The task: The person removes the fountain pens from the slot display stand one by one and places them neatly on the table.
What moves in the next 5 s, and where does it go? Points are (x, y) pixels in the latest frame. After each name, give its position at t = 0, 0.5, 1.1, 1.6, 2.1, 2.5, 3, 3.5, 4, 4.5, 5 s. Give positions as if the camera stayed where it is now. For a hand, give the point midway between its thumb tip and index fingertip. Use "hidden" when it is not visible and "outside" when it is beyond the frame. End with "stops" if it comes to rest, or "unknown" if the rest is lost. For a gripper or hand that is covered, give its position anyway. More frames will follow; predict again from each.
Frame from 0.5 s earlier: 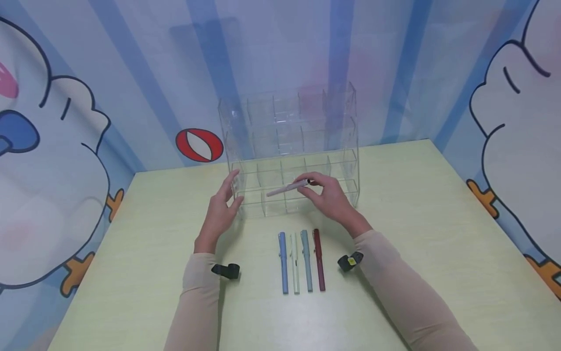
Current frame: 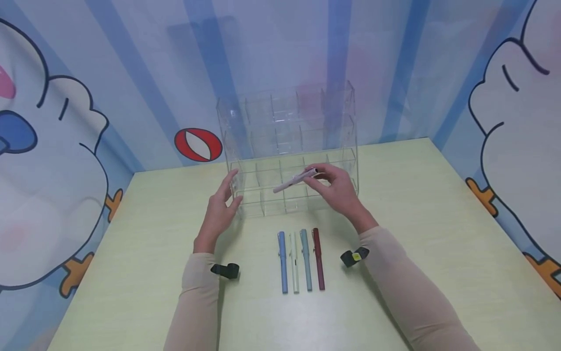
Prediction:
lilac fountain pen: (295, 181) (310, 178) (317, 178) (321, 189) (329, 203) (334, 213) (341, 231) (340, 244) (338, 250) stops
right hand: (303, 175) (317, 161) (320, 158) (320, 166) (322, 179) (321, 190) (321, 207) (324, 217) (324, 224) stops

